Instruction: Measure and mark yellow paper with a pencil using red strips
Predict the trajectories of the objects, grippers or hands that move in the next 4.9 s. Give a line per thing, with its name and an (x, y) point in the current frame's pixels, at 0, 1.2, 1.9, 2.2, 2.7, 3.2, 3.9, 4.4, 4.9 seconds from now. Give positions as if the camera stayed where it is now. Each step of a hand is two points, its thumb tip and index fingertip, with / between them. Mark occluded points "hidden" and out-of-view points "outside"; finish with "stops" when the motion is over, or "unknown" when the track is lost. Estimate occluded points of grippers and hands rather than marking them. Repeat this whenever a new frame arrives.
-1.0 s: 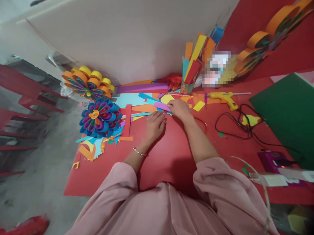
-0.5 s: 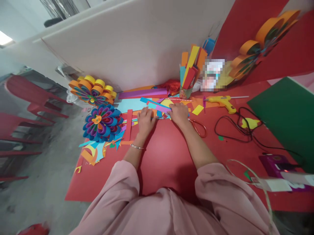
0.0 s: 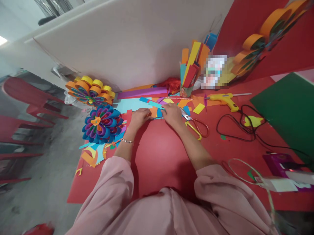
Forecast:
left hand: (152, 117)/(152, 117) (149, 115)/(147, 116) (149, 117)/(147, 116) (149, 116)/(145, 116) (153, 116)/(150, 113) (150, 115)/(148, 110) (150, 117)/(148, 112) (148, 121)/(148, 121) (149, 118)/(149, 116)
right hand: (162, 110)/(162, 107) (156, 115)/(156, 115) (154, 114)/(154, 113) (154, 114)/(154, 112) (155, 115)/(155, 113) (156, 116)/(155, 113) (158, 113)/(156, 111) (159, 119)/(158, 116) (158, 122)/(158, 120)

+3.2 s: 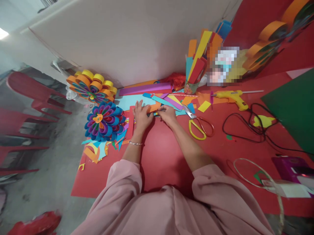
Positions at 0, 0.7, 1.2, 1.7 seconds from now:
left hand: (153, 112)/(151, 107) (153, 114)/(150, 109) (150, 119)/(150, 119) (151, 115)/(151, 114)
right hand: (158, 113)/(158, 111) (160, 111)/(159, 109) (162, 116)/(161, 113) (160, 120)/(160, 118)

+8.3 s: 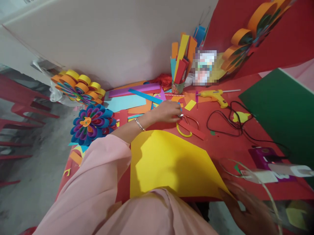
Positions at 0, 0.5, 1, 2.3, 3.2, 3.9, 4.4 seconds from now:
yellow paper sheet: (173, 164) (173, 162) (174, 165) (165, 167) stops
scissors with yellow and red handles: (186, 124) (186, 124) (187, 125) (171, 152) (196, 149) (195, 151) (195, 154)
red paper strip: (192, 129) (174, 96) (171, 97) stops
left hand: (178, 117)/(177, 116) (175, 107)/(176, 107) (187, 120)/(191, 121) (160, 151)/(170, 150) (166, 149)/(175, 146) (159, 133)/(156, 125) (124, 147)/(124, 144)
right hand: (227, 188)/(221, 186) (227, 187)/(220, 184) (226, 189)/(218, 184) (211, 172)/(228, 158) (194, 157)/(202, 143) (190, 155)/(198, 141) (191, 160)/(199, 148)

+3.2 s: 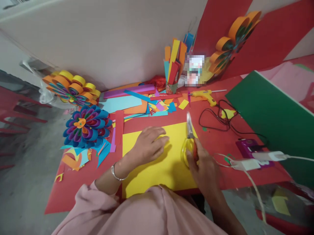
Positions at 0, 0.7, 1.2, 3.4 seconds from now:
yellow paper sheet: (161, 159) (161, 159) (161, 159) (77, 97)
scissors with yellow and red handles: (190, 144) (189, 145) (189, 150) (180, 138)
left hand: (163, 145)/(171, 141) (156, 132)/(152, 124) (122, 146)/(121, 144) (75, 145)/(64, 136)
right hand: (189, 151)/(195, 138) (185, 150)/(192, 136) (186, 155)/(193, 144) (181, 142)/(182, 133)

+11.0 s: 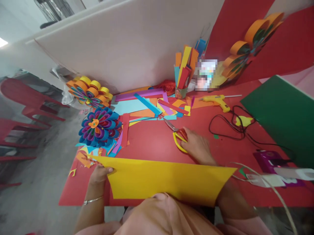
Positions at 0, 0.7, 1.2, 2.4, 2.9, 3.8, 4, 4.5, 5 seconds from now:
yellow paper sheet: (164, 180) (156, 176) (157, 172) (168, 165) stops
scissors with yellow and red handles: (178, 135) (178, 108) stops
pink patterned pencil: (90, 159) (85, 165) (88, 163) (148, 126) (156, 81) (166, 153) (166, 154) (194, 173) (186, 157)
bunch of thin red strands: hidden hidden hidden (172, 133) (161, 98) hidden hidden hidden hidden
left hand: (113, 169)/(115, 162) (107, 170)/(108, 163) (110, 170)/(111, 161) (158, 137)/(159, 128) (160, 92)/(160, 96) (175, 156)/(190, 155) (167, 146)/(180, 150) (169, 145)/(176, 139) (145, 115)/(148, 116)
right hand: (180, 139)/(183, 130) (165, 113)/(168, 111) (167, 110)/(167, 111) (183, 131)/(184, 132) (188, 142)/(185, 139) (172, 166)/(170, 168) (180, 168)/(173, 162) (179, 160)/(173, 156) (178, 152)/(177, 148)

